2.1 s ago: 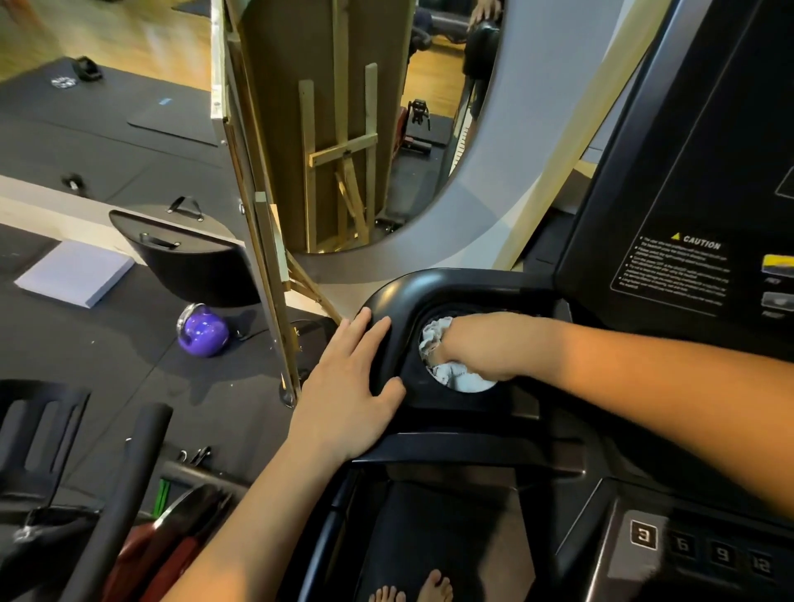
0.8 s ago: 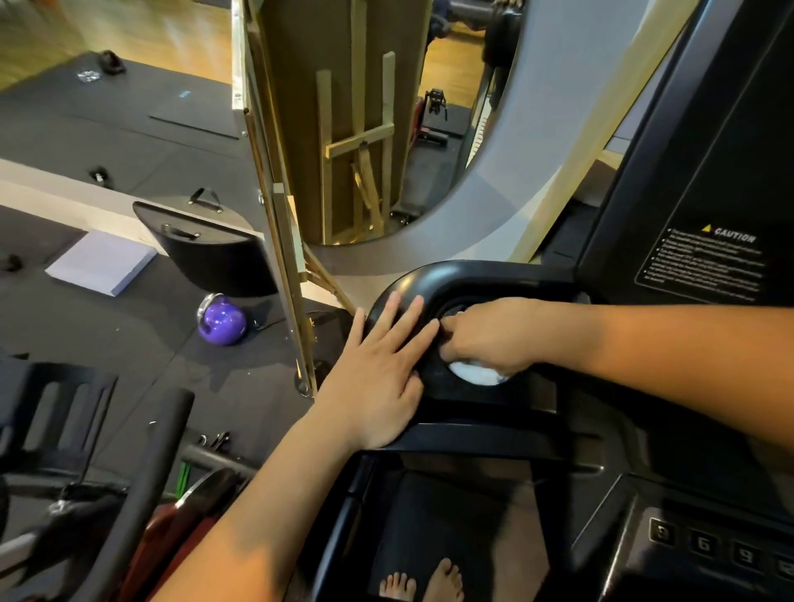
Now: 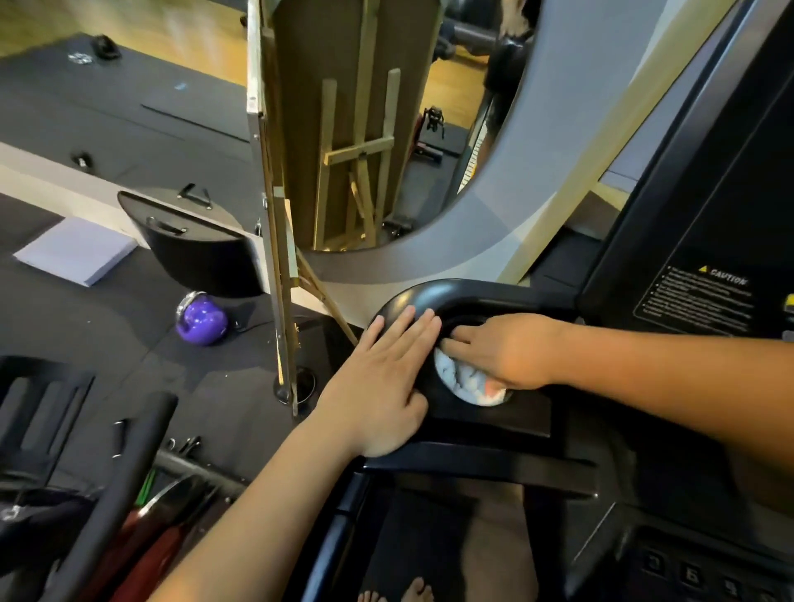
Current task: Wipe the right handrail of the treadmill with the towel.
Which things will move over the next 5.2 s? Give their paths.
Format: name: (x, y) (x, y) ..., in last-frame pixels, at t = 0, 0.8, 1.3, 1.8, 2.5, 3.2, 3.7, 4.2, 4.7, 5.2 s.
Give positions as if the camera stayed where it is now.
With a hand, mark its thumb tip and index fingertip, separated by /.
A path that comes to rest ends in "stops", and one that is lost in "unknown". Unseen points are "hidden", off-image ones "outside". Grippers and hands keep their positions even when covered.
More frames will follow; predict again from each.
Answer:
white towel: (469, 376) (454, 365) (527, 364) (491, 384) (497, 375) (494, 350) (419, 333) (581, 462) (491, 507) (626, 536)
left hand: (419, 392)/(439, 312) (419, 393)/(439, 315) (428, 388)/(442, 321) (431, 380)/(441, 320) (431, 384)/(441, 322) (429, 378)/(442, 320) (404, 340)/(408, 300) (424, 382)/(421, 340) (411, 394)/(418, 359) (650, 476)/(604, 492)
right hand: (477, 378)/(442, 342) (459, 369)/(471, 374) (551, 398)/(549, 383) (517, 351)/(517, 348) (531, 379)/(526, 367) (524, 329)/(546, 321) (413, 320)/(413, 301) (581, 455)/(607, 470) (508, 469)/(499, 444) (629, 488)/(618, 474)

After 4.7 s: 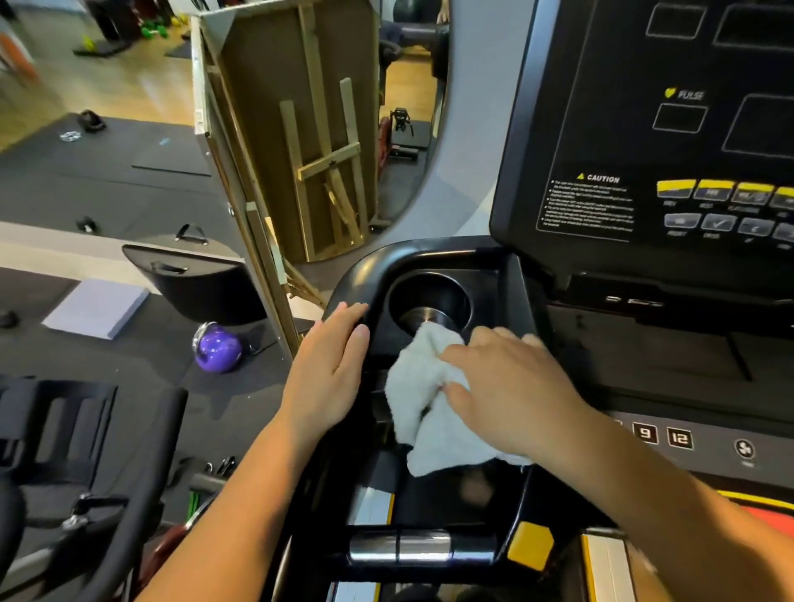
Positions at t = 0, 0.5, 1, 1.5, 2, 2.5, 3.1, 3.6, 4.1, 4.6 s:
white towel: (437, 403) (540, 397) (669, 405) (742, 511) (648, 398) (594, 377) (604, 385) (606, 367) (614, 360) (786, 411)
left hand: (359, 327)/(368, 304) (532, 335)/(519, 367) (641, 405)/(586, 350) (747, 503)/(640, 381) (587, 325)/(558, 280) (595, 359)/(589, 318) (608, 365)/(594, 362) (597, 358)/(601, 337) (611, 349)/(608, 331) (780, 424)/(757, 400)
right hand: (443, 368)/(440, 355) (540, 361)/(537, 356) (726, 345)/(738, 327) (766, 455)/outside (691, 325)/(688, 298) (606, 363)/(575, 334) (622, 376)/(593, 360) (626, 357)/(622, 355) (633, 352)/(603, 331) outside/(766, 375)

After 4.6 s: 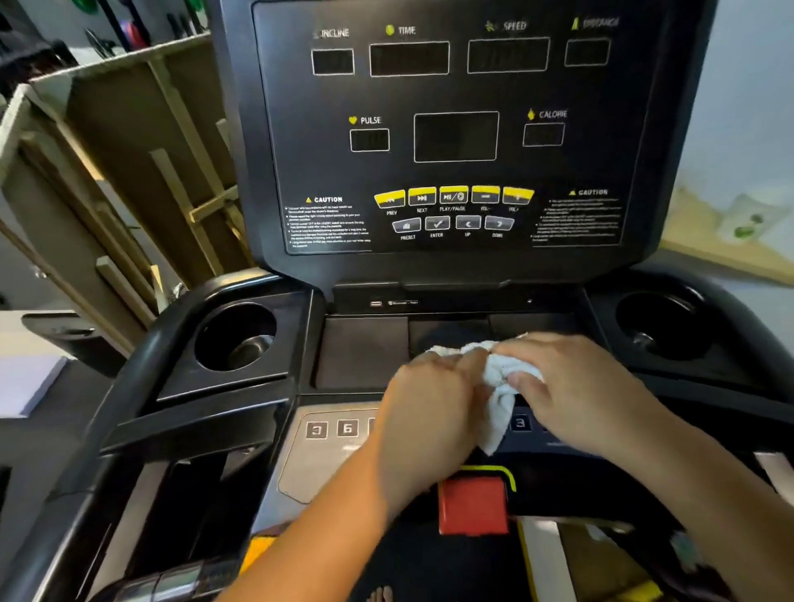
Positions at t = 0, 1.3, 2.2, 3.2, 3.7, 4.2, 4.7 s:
white towel: (494, 382) hidden (557, 337) (575, 348) (598, 332) (615, 331) (624, 334)

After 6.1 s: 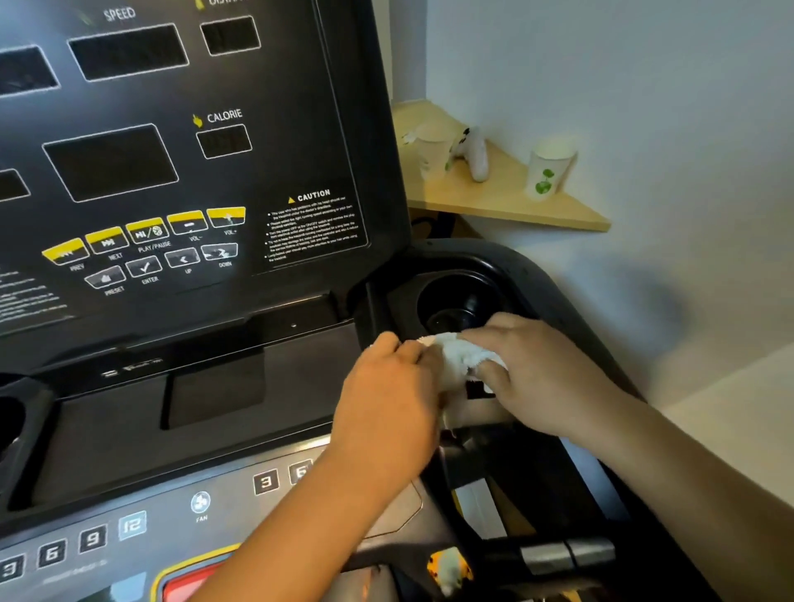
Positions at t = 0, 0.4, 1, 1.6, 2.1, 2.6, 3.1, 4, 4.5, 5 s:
white towel: (459, 360) (525, 375) (489, 377) (510, 378) (496, 375) (521, 359) (529, 355) (491, 361) (473, 362) (489, 338)
left hand: (432, 418)/(428, 391) (511, 443)/(517, 375) (478, 405)/(465, 349) (486, 426)/(492, 360) (498, 388)/(481, 351) (489, 375)/(477, 361) (500, 400)/(482, 348) (467, 382)/(484, 354) (465, 372)/(474, 346) (458, 365)/(451, 372)
right hand: (469, 359)/(447, 333) (579, 427)/(554, 384) (502, 377)/(492, 337) (541, 389)/(531, 365) (513, 350)/(500, 344) (529, 389)/(502, 334) (544, 363)/(515, 348) (502, 353)/(485, 345) (466, 392)/(436, 351) (496, 357)/(495, 349)

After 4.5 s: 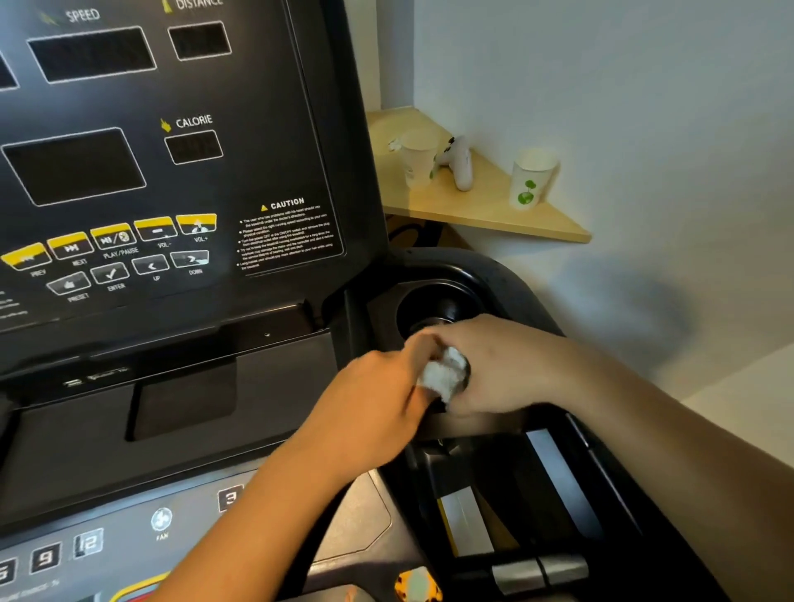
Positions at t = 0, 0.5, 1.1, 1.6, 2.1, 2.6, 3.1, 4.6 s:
white towel: (444, 374) (461, 349) (455, 389) (443, 383) (409, 381) (440, 366) (452, 364) (410, 376)
left hand: (436, 384)/(445, 358) (430, 377)/(423, 384) (393, 419)/(379, 347) (381, 404)/(377, 335) (385, 380)/(376, 338) (416, 417)/(389, 357) (414, 410)/(390, 357) (400, 394)/(387, 369)
right hand: (437, 404)/(409, 362) (468, 368)/(465, 361) (444, 429)/(447, 371) (476, 417)/(450, 365) (396, 399)/(404, 377) (451, 367)/(451, 360) (459, 372)/(472, 372) (403, 386)/(402, 390)

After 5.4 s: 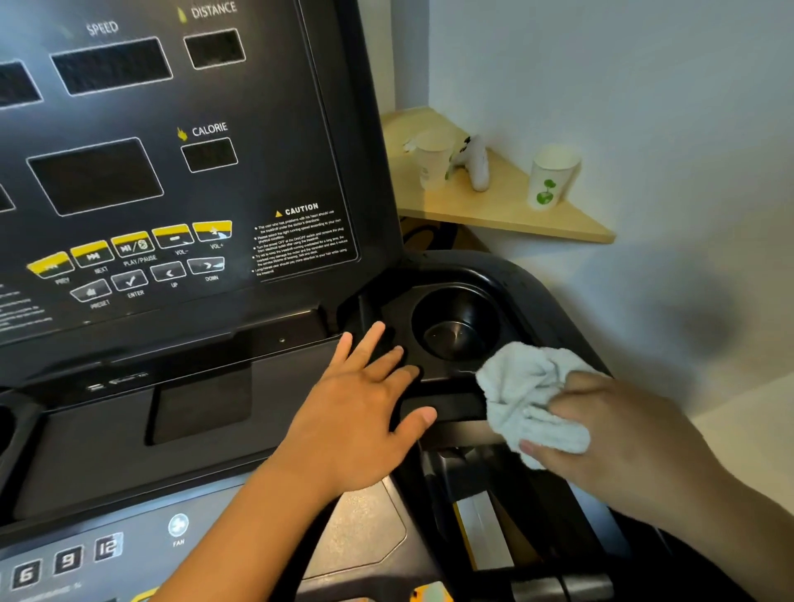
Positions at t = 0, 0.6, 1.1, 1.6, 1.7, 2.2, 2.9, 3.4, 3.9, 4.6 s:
white towel: (531, 397) (578, 358) (534, 317) (558, 333) (549, 328) (536, 318) (517, 305) (504, 283) (486, 290) (464, 336)
left hand: (434, 405)/(423, 353) (471, 430)/(462, 365) (469, 435)/(463, 369) (465, 428)/(458, 378) (466, 425)/(460, 377) (472, 436)/(465, 388) (467, 435)/(451, 402) (485, 423)/(461, 380) (488, 428)/(460, 393) (489, 421)/(466, 378)
right hand: (523, 452)/(554, 450) (585, 408)/(549, 393) (509, 345)/(498, 302) (560, 355)/(565, 326) (542, 335)/(564, 311) (526, 309)/(526, 277) (512, 296)/(516, 267) (499, 263)/(485, 246) (471, 317)/(455, 301) (468, 339)/(431, 359)

